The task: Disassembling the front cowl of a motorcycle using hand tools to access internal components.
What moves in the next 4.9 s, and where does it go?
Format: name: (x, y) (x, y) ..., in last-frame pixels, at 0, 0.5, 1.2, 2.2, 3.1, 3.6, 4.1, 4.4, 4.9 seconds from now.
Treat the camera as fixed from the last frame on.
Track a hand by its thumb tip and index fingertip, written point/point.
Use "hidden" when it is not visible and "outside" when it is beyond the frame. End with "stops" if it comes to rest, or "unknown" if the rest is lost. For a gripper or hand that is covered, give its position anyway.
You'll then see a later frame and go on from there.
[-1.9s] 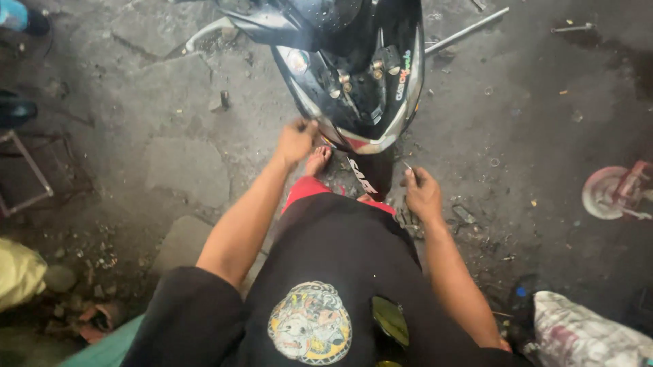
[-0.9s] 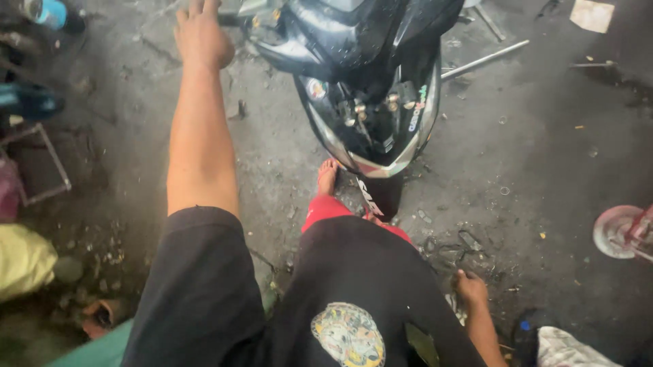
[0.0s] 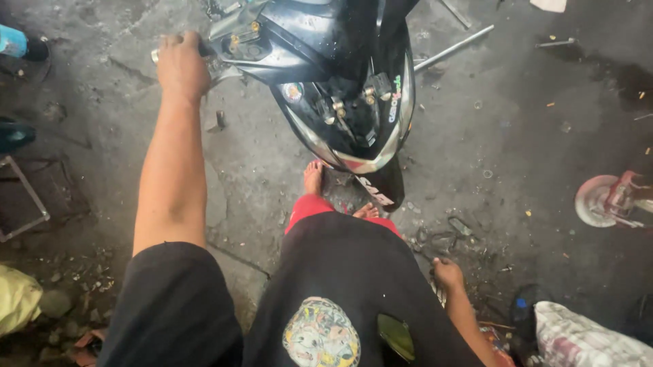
L-shaped metal hex key: hidden (453, 243) hidden (407, 188) (369, 139) (376, 135) (368, 139) (366, 138) (361, 134)
dirty striped rag: (439, 288) (444, 287) (441, 210) (475, 190) (399, 181) (411, 171) (406, 173) (397, 171) (402, 169)
left hand: (194, 59)/(197, 47) (234, 83)/(213, 59) (230, 41)/(211, 24) (418, 188)/(415, 188) (354, 127)/(357, 131) (356, 125)/(360, 128) (352, 129)/(356, 132) (355, 126)/(356, 129) (324, 91)/(324, 109)
right hand: (435, 257)/(441, 261) (441, 249)/(447, 250) (434, 168)/(436, 174) (461, 162)/(449, 166) (383, 156)/(387, 159) (390, 144)/(395, 148) (380, 148)/(384, 152) (373, 146)/(377, 152) (373, 139)/(379, 154)

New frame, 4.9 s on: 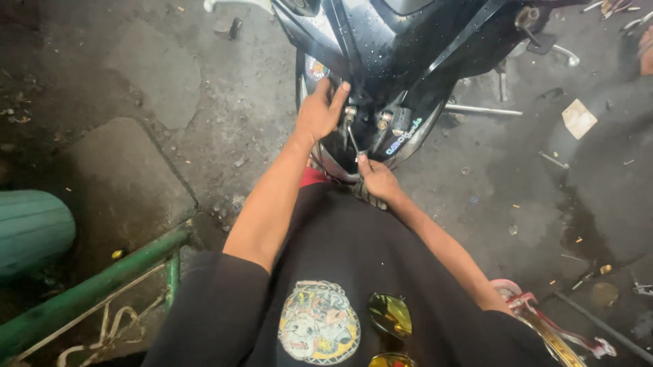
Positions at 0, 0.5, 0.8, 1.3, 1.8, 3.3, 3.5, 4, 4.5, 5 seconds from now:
L-shaped metal hex key: (354, 141) (357, 142) (357, 139) (359, 137) (356, 134) (353, 135) (351, 134) (357, 135) (312, 248) (371, 247)
dirty striped rag: (369, 195) (369, 189) (371, 193) hidden hidden hidden hidden hidden (270, 255) (330, 263)
left hand: (345, 83)/(335, 98) (343, 89)/(336, 95) (347, 84)/(339, 98) (333, 137)/(330, 140) (326, 123)/(354, 99) (349, 118)/(367, 108) (350, 116)/(368, 106) (321, 116)/(359, 98) (215, 37)/(220, 29) (258, 111)/(259, 107)
right hand: (362, 154)/(359, 168) (366, 153)/(366, 173) (366, 154)/(365, 170) (361, 159)/(368, 169) (360, 152)/(362, 165) (353, 150)/(350, 154) (350, 149)/(346, 152) (355, 146)/(349, 160) (304, 247)/(308, 258) (357, 255)/(361, 257)

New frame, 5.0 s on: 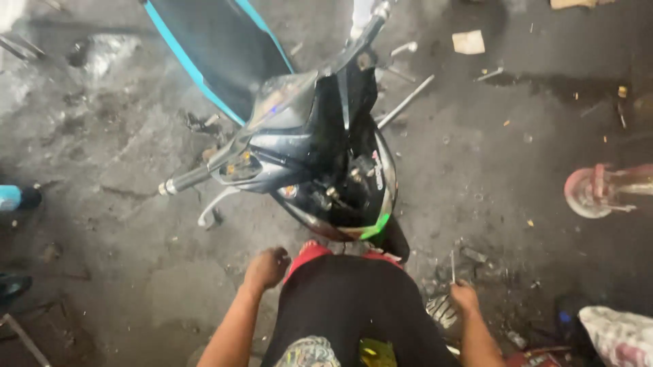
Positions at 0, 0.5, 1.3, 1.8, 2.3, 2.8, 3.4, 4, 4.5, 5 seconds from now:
L-shaped metal hex key: (453, 267) (437, 273) (418, 287) (359, 240) (375, 261) (337, 245) (376, 190) (371, 186) (369, 184) (377, 191)
dirty striped rag: (441, 311) (448, 314) (398, 318) (304, 277) (263, 266) (326, 275) (286, 273) (292, 271) (312, 246) hidden
left hand: (286, 259)/(285, 256) (264, 327)/(264, 329) (215, 262)/(214, 267) (268, 288)/(260, 281) (263, 282)/(268, 259) (319, 282)/(317, 280) (292, 279)/(284, 272) (295, 279)/(295, 260) (319, 250)/(321, 234) (364, 188)/(366, 184)
right hand: (450, 283)/(456, 281) (442, 285)/(448, 292) (408, 291)/(414, 301) (343, 258)/(342, 256) (345, 272)/(355, 262) (327, 275)/(331, 252) (385, 202)/(384, 196) (380, 190)/(378, 187) stops

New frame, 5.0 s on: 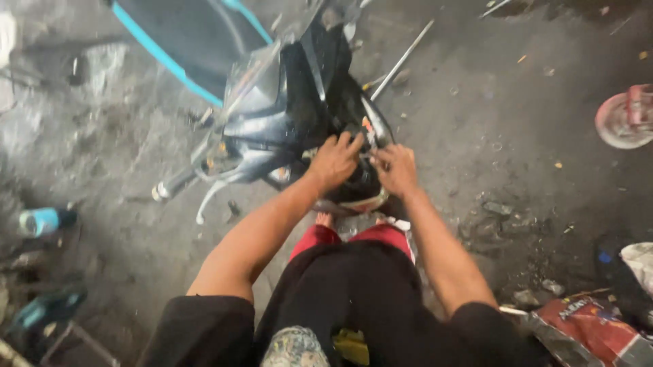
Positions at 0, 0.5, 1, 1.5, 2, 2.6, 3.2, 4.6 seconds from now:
L-shaped metal hex key: (371, 156) (365, 157) (369, 152) (372, 148) (367, 163) (362, 182) (341, 169) (352, 162)
left hand: (356, 155)/(357, 151) (368, 135)/(369, 137) (356, 155)/(371, 130) (377, 129)/(375, 128) (273, 224)/(270, 227) (272, 273)/(268, 273) (285, 237)/(281, 233) (326, 183)/(328, 164)
right hand: (371, 157)/(371, 152) (369, 155)/(374, 154) (372, 154)/(382, 159) (375, 152)/(385, 157) (379, 157)/(384, 157) (373, 188)/(370, 184) (351, 166)/(347, 166) (351, 162)/(364, 154)

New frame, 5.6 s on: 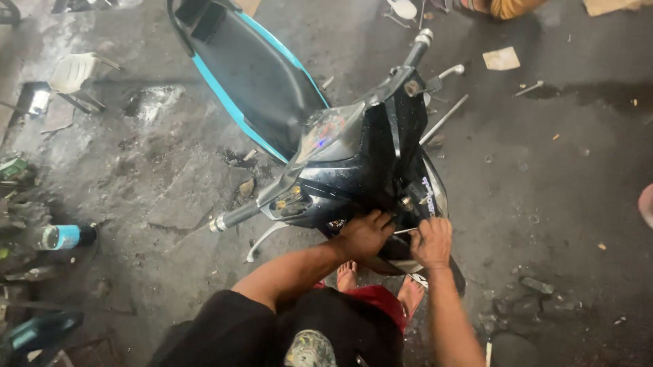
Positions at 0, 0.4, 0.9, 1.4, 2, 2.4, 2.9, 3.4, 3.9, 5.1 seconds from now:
L-shaped metal hex key: (405, 231) (399, 228) (404, 230) (406, 229) (406, 229) (406, 233) (406, 231) (406, 232) (445, 242) (517, 301)
left hand: (390, 234)/(389, 232) (393, 230)/(388, 211) (392, 233)/(387, 214) (393, 228)/(386, 215) (391, 228)/(385, 218) (385, 229)/(382, 221) (388, 226)/(386, 212) (390, 224)/(388, 211) (333, 277)/(329, 253) outside/(309, 361)
right hand: (410, 225)/(421, 229) (404, 232)/(416, 230) (410, 229)/(425, 230) (410, 227)/(426, 228) (412, 225)/(425, 226) (413, 228)/(424, 228) (412, 229)/(424, 234) (411, 228)/(426, 234) (448, 243)/(465, 250) (518, 317)/(529, 315)

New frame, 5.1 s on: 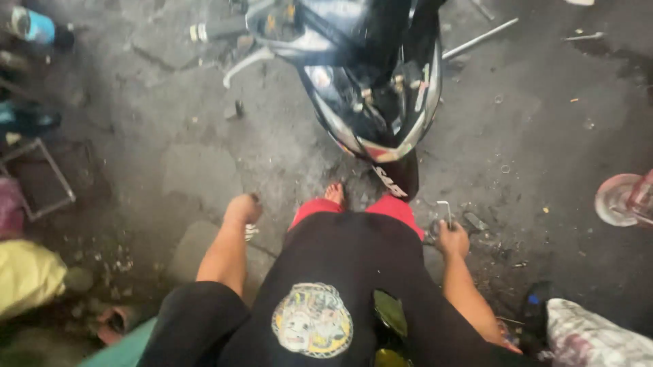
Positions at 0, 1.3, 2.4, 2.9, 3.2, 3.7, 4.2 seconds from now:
L-shaped metal hex key: (448, 212) (469, 186) (382, 122) (375, 135) (364, 121) (408, 118) (473, 186)
dirty striped rag: (250, 231) (330, 305) (333, 318) (332, 304) (328, 311) (315, 287) (339, 304)
left hand: (262, 207)/(259, 201) (324, 276)/(319, 272) (328, 289)/(321, 287) (325, 278)/(320, 276) (325, 279)/(319, 277) (313, 260)/(306, 258) (335, 274)/(329, 273)
right hand: (442, 222)/(452, 226) (474, 192)/(477, 196) (390, 133)/(394, 130) (383, 134)/(391, 129) (373, 121)/(381, 120) (409, 120)/(418, 124) (473, 194)/(477, 198)

